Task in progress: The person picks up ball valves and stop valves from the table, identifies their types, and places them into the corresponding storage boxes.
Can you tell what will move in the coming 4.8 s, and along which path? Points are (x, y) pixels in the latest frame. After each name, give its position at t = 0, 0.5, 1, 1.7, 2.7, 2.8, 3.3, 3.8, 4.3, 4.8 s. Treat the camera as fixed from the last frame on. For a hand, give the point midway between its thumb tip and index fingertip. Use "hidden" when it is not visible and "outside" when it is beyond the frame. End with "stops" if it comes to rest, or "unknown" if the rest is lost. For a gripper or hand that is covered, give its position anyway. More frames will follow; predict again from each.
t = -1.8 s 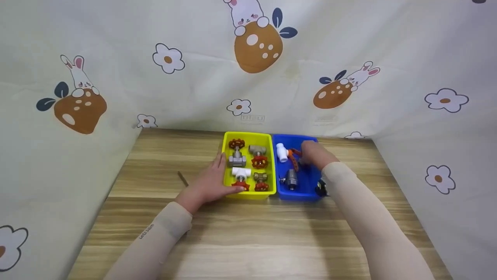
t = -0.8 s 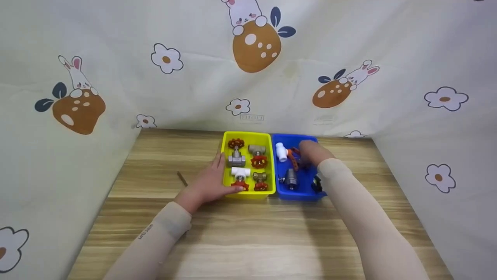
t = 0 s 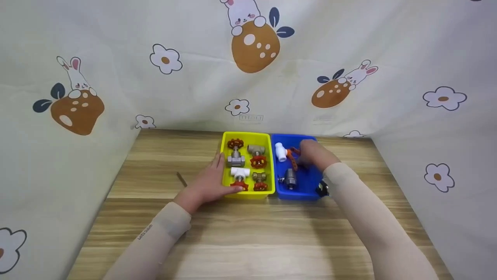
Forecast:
steel ball valve with long lever: (182, 180) (182, 180) (182, 180) (182, 180) (182, 180) (182, 180) (182, 180) (182, 180) (204, 185) (204, 187)
right hand: (297, 164) (306, 156) (315, 167) (317, 177) stops

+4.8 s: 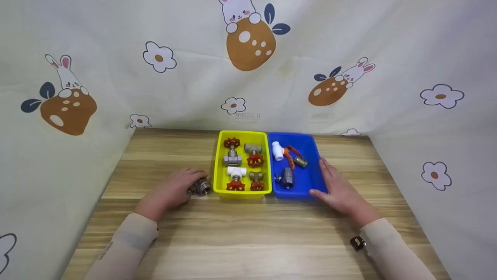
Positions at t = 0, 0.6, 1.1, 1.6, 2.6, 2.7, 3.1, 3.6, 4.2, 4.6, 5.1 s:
steel ball valve with long lever: (200, 187) (201, 183) (203, 183) (203, 183) (197, 178) (197, 177) (198, 170) (211, 165) (240, 161) (256, 158) (281, 155)
left hand: (195, 187) (198, 186) (202, 187) (204, 189) (198, 183) (198, 182) (200, 176) (216, 170) (244, 165) (259, 163) (282, 159)

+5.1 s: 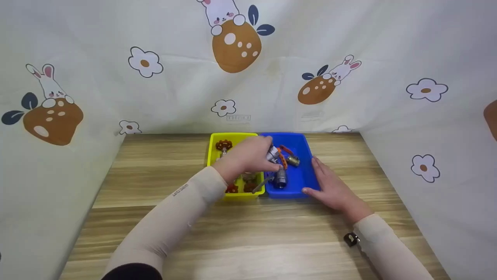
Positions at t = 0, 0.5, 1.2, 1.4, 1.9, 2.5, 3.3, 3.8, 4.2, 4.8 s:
steel ball valve with long lever: (272, 156) (289, 153) (301, 157) (303, 158) (302, 163) (300, 170) (296, 180) stops
left hand: (274, 160) (290, 154) (301, 161) (303, 163) (301, 166) (300, 171) (298, 175) stops

